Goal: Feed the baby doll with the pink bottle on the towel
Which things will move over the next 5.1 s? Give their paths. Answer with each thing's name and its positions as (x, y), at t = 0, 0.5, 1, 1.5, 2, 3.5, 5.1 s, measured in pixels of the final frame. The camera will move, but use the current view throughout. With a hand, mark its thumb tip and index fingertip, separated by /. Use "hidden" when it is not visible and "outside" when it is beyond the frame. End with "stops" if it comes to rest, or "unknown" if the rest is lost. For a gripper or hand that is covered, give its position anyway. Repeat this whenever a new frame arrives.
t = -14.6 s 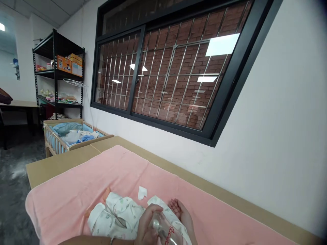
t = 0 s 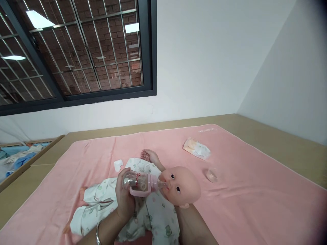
right hand: (153, 165)/(164, 174) (158, 162)/(174, 174) (149, 166)/(161, 173) (152, 164)/(171, 174) (152, 171)/(165, 175) (159, 156)/(169, 173) (154, 159)/(165, 170)

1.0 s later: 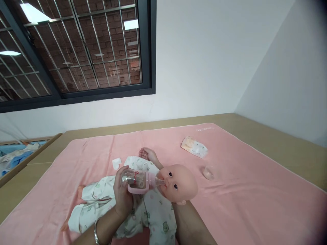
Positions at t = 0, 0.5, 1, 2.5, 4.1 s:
right hand: (147, 164)/(159, 171) (151, 162)/(168, 172) (151, 169)/(163, 173) (157, 155)/(167, 171) (152, 157)/(163, 168)

